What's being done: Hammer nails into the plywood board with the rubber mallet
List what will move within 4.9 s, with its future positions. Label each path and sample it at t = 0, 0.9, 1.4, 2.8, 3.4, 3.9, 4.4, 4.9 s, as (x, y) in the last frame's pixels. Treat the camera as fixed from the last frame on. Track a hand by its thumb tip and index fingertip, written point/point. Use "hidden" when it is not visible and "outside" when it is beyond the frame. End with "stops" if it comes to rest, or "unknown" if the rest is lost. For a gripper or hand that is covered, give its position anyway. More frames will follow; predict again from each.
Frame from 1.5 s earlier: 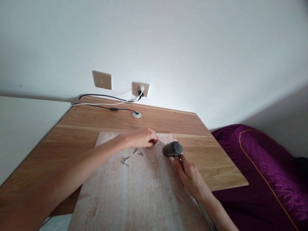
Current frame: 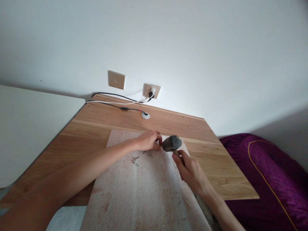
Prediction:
rubber mallet: (172, 144) (172, 145) (173, 154) (174, 155) (173, 154) (175, 155) (174, 154) (168, 143)
small metal nail: (161, 145) (161, 146) hidden (160, 154) stops
small metal nail: (150, 154) (150, 154) hidden (158, 140) (154, 140) (155, 142) stops
left hand: (159, 148)/(160, 146) (158, 147)/(160, 147) (151, 155)/(154, 153) (153, 143)/(155, 145) (153, 143)/(153, 145) (152, 144)/(153, 146) (152, 145)/(158, 143) (153, 145)/(159, 141)
right hand: (174, 154)/(174, 160) (173, 155)/(172, 158) (176, 167)/(174, 170) (176, 167)/(173, 167) (176, 167)/(173, 168) (177, 166)/(174, 169) (176, 166)/(173, 170) (171, 155)/(170, 160)

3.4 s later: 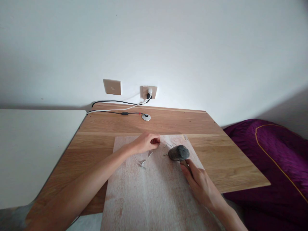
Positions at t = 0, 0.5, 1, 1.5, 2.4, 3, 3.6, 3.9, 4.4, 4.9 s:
rubber mallet: (179, 153) (180, 154) (179, 153) (172, 144) (172, 145) (184, 154) (185, 154) (184, 154) (184, 154) (176, 151)
small metal nail: (166, 155) (166, 155) (166, 155) (166, 155) (166, 155) (171, 157) (153, 142) (153, 143) (153, 145) (152, 146)
left hand: (157, 145)/(158, 147) (156, 146)/(157, 147) (157, 147)/(162, 144) (158, 147)/(163, 142) (158, 147)/(164, 141) (168, 159)/(167, 160) (152, 144)/(155, 144) (152, 146)/(155, 144) (151, 147)/(154, 147) (151, 146)/(155, 144)
right hand: (183, 166)/(180, 166) (183, 165)/(181, 168) (183, 166)/(181, 169) (176, 156)/(175, 160) (176, 158)/(177, 162) (187, 166)/(186, 170) (187, 166)/(186, 170) (188, 167)/(187, 171) (187, 167)/(186, 170) (179, 165)/(179, 169)

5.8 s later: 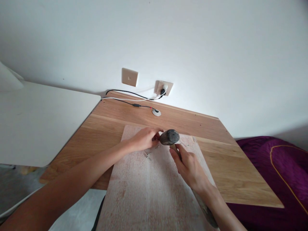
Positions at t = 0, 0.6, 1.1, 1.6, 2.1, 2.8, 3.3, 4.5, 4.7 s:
rubber mallet: (169, 138) (170, 138) (170, 138) (170, 138) (177, 148) (178, 148) (178, 148) (164, 137) (163, 137)
left hand: (157, 141)/(166, 134) (157, 140)/(165, 134) (156, 140)/(164, 134) (156, 140)/(165, 134) (157, 147)/(161, 144) (154, 137)/(154, 139) (154, 140)/(154, 141) (152, 140)/(159, 135) (152, 140)/(159, 134)
right hand: (171, 150)/(171, 154) (172, 150)/(172, 154) (172, 150)/(172, 155) (173, 151)/(172, 155) (180, 161)/(178, 166) (181, 161)/(179, 164) (181, 161)/(179, 165) (165, 149)/(164, 151) (166, 149)/(165, 153)

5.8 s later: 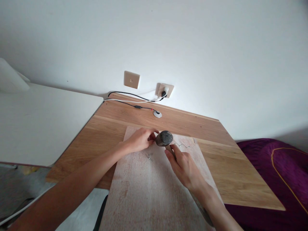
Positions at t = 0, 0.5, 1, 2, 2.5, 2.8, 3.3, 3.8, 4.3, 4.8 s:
rubber mallet: (164, 139) (165, 139) (166, 139) (172, 148) stops
small metal nail: (150, 155) (150, 155) (150, 155) (148, 135) (152, 138) (153, 136) (152, 134) (150, 137) (152, 135) (150, 138)
left hand: (152, 141)/(161, 136) (153, 142)/(161, 136) (152, 142)/(160, 136) (146, 138)/(146, 140) (152, 144)/(152, 140) (150, 137)/(152, 139) (150, 134)/(150, 137) (148, 138)/(150, 140) (149, 139)/(151, 138) (150, 141)/(149, 142)
right hand: (167, 151)/(168, 156) (168, 151)/(168, 155) (169, 151)/(168, 155) (174, 159)/(174, 164) stops

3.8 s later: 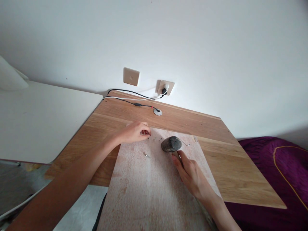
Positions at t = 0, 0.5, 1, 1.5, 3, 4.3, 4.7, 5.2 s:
rubber mallet: (171, 144) (171, 145) (171, 144) (165, 132) (157, 135) (158, 135) (157, 136) (166, 145)
left hand: (147, 135)/(149, 137) (148, 136)/(151, 136) (149, 138)/(148, 139) (147, 138)/(152, 136) (146, 138)/(154, 135) (146, 137)/(156, 131) (146, 137)/(156, 130) (146, 146)/(153, 141)
right hand: (174, 157)/(174, 161) (174, 157)/(173, 162) (173, 156)/(173, 162) (167, 145)/(167, 151) (161, 147)/(162, 152) (160, 147)/(160, 151) (161, 148)/(160, 152) (168, 159)/(168, 161)

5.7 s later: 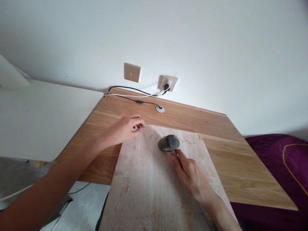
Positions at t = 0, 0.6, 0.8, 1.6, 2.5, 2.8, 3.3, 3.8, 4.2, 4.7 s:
rubber mallet: (168, 144) (168, 144) (168, 144) (169, 144) (163, 135) (152, 131) (159, 124) (158, 127) (175, 134) (206, 163)
small metal nail: (143, 126) (145, 132) (145, 132) stops
left hand: (140, 131)/(144, 133) (139, 135)/(146, 135) (139, 136)/(146, 136) (144, 136)/(147, 137) (144, 136)/(149, 129) (143, 135)/(150, 129) (142, 135)/(147, 133) (142, 135)/(150, 128) stops

